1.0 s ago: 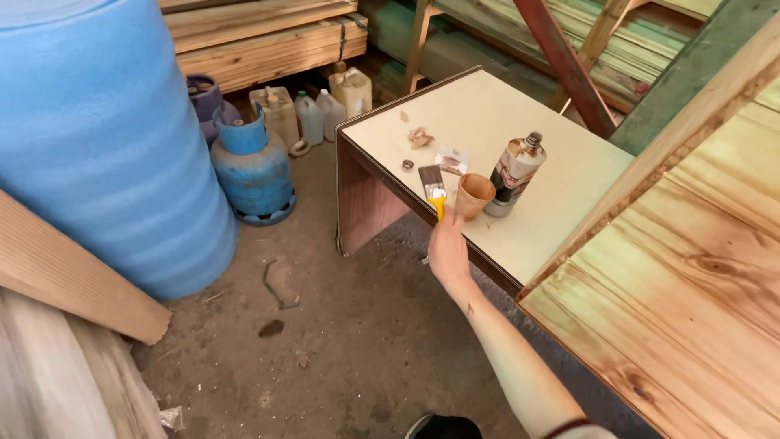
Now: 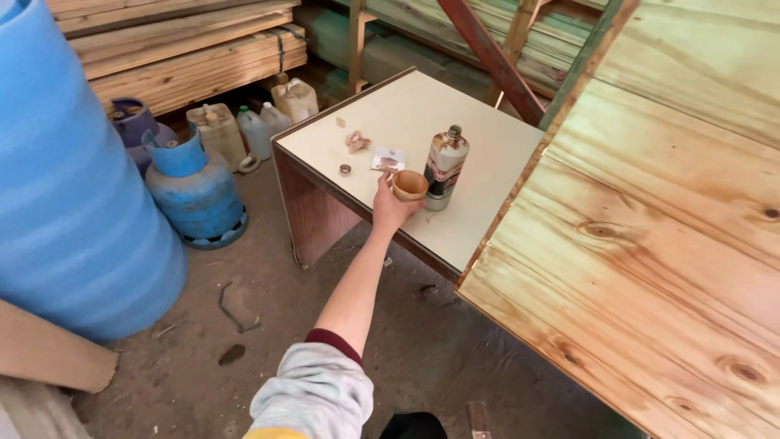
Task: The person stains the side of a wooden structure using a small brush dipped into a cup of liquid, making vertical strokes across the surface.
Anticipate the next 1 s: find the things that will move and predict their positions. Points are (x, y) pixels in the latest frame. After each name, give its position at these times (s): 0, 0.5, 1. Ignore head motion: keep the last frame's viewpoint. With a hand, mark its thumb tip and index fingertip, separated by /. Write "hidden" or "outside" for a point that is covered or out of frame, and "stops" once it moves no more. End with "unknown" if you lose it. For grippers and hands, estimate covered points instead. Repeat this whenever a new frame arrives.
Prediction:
brown-stained cup: (409, 187) (418, 186) (540, 347)
left hand: (428, 205)/(389, 169) (438, 208)/(413, 173) (548, 383)/(539, 321)

